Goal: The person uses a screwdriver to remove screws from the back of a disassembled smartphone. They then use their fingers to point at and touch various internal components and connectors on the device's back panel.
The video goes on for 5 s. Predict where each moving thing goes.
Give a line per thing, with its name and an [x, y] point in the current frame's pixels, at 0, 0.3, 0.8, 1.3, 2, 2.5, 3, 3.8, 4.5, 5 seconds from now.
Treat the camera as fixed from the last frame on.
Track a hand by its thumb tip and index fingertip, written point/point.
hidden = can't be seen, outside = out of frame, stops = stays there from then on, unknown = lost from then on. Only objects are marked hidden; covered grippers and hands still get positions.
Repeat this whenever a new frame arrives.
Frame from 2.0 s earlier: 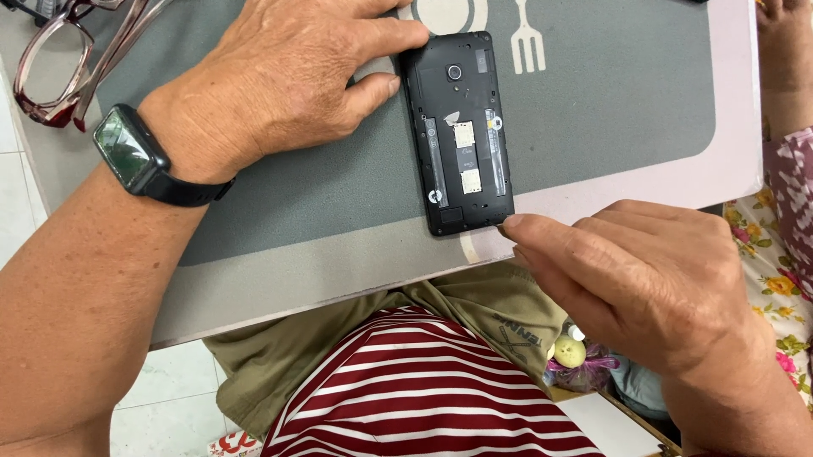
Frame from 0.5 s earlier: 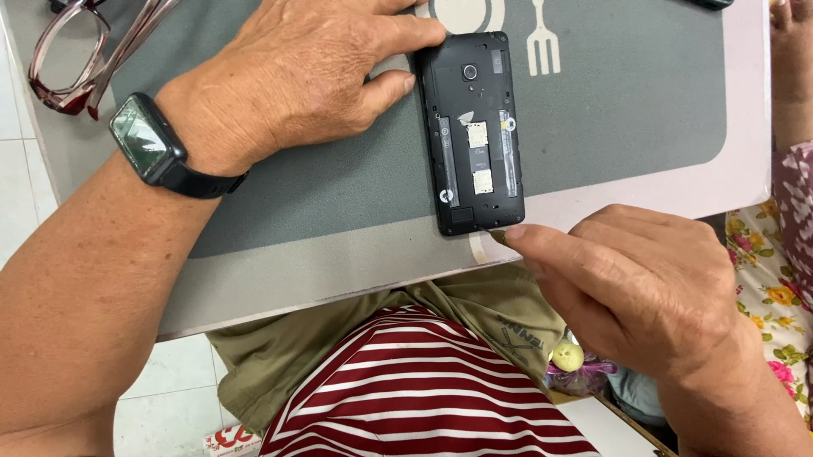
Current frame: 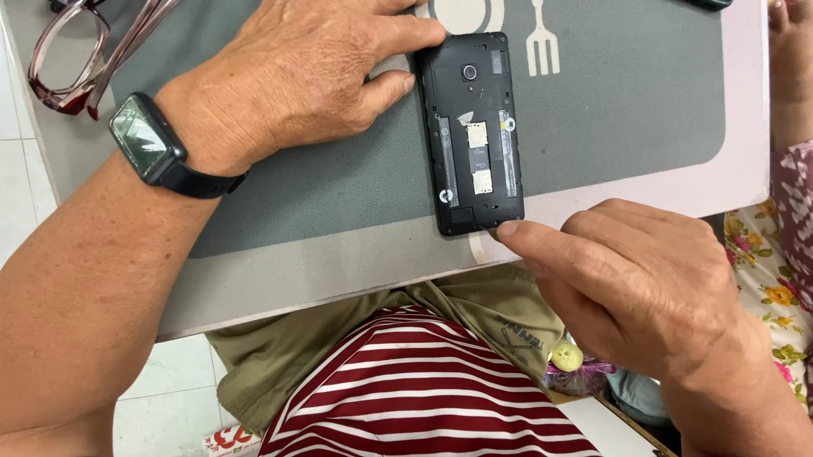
brass precision screwdriver: [495, 234] [493, 234] hidden hidden hidden hidden hidden outside outside outside
right hand: [545, 235]/[508, 226] [545, 236]/[509, 222] [514, 232]/[508, 219] [540, 226]/[501, 221] [540, 236]/[493, 215] [542, 237]/[499, 217] [521, 242]/[501, 213] outside unknown

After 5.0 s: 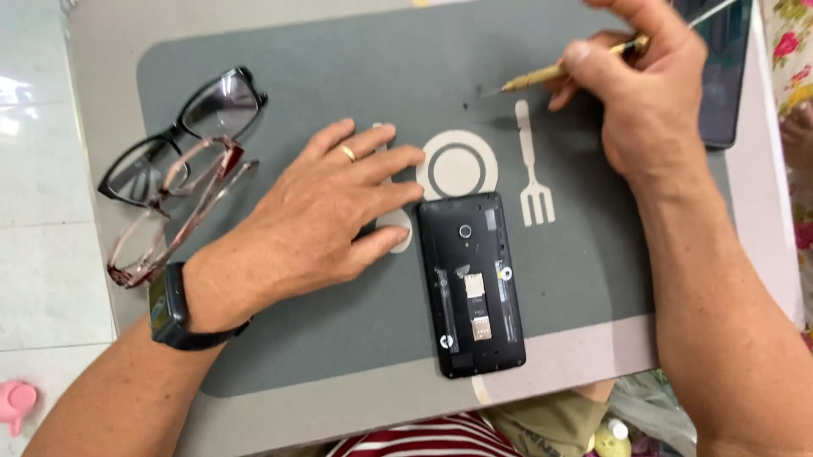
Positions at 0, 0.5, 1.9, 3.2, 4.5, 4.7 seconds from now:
brass precision screwdriver: [565, 69] [547, 80] [527, 264] stops
tiny black screw: [465, 107] [465, 107] [443, 268] stops
right hand: [567, 52]/[580, 17] [546, 69]/[557, 12] [540, 245]/[548, 227] [534, 249]/[543, 230] [538, 242]/[537, 230] [537, 241]/[535, 229]

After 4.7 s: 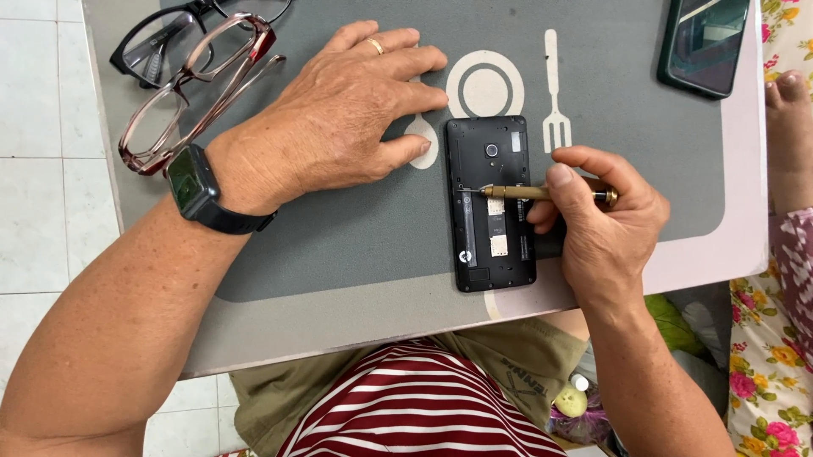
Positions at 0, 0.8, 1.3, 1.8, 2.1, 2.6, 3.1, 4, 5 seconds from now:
brass precision screwdriver: [540, 193] [547, 192] [542, 194] [539, 195] [540, 194] [541, 195] [542, 200] [514, 179] hidden
left hand: [424, 143]/[440, 109] [421, 143]/[438, 111] [421, 142]/[437, 112] [421, 143]/[437, 112] [419, 142]/[438, 111] [419, 144]/[437, 111] [420, 142]/[439, 110] [419, 145]/[436, 114] [419, 144]/[428, 121]
right hand: [557, 165]/[554, 155] [569, 195]/[560, 186] [563, 187]/[557, 188] [559, 189]/[550, 192] [559, 188]/[551, 193] [563, 191]/[556, 194] [562, 192]/[558, 204] [470, 165]/[491, 180] [465, 176]/[464, 144]

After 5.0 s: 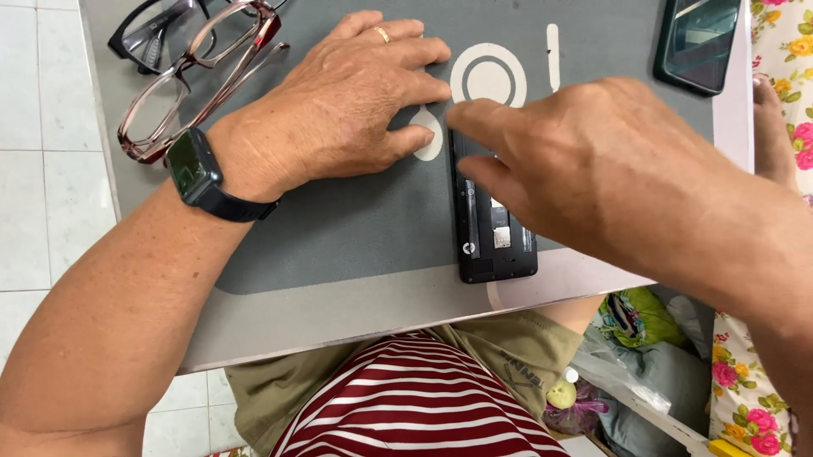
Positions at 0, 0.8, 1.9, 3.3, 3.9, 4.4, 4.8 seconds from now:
brass precision screwdriver: hidden hidden [480, 172] [501, 172] [501, 175] [501, 162] [500, 168]
left hand: [426, 132]/[435, 109] [424, 131]/[428, 114] [421, 131]/[432, 117] [420, 131]/[424, 119] [419, 128]/[420, 120] stops
right hand: [476, 162]/[476, 131] [480, 150]/[475, 129] [486, 152]/[461, 102] [498, 168]/[459, 152] [513, 181]/[502, 175] [497, 160]/[487, 149] [491, 170]/[480, 169]

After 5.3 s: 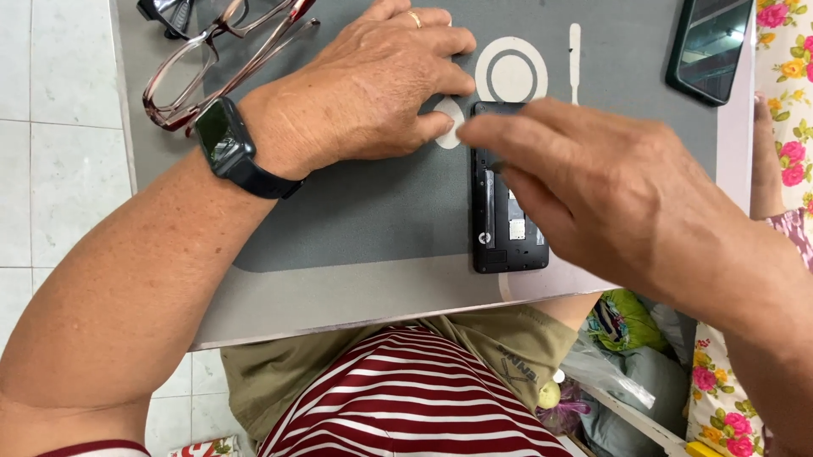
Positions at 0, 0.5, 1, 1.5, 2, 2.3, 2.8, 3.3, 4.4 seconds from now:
brass precision screwdriver: [523, 161] [519, 161] [522, 164] [503, 164] [501, 163] [499, 163] [540, 156] [506, 163] [509, 169]
right hand: [518, 162]/[469, 137] [522, 157]/[497, 128] [519, 160]/[497, 124] [520, 158]/[542, 165] [525, 143]/[497, 135] [531, 139]/[495, 131] [499, 177]/[528, 67] [536, 139]/[501, 116] [533, 158]/[523, 166]

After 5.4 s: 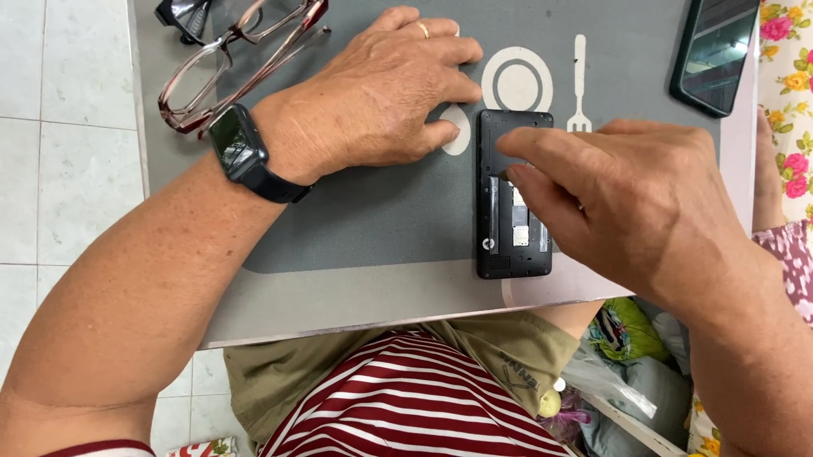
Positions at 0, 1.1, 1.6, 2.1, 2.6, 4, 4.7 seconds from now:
right hand: [527, 160]/[508, 147] [521, 172]/[491, 155] [518, 163]/[480, 151] [526, 176]/[490, 145] [523, 186]/[481, 164] [546, 158]/[502, 139] [542, 172]/[487, 144]

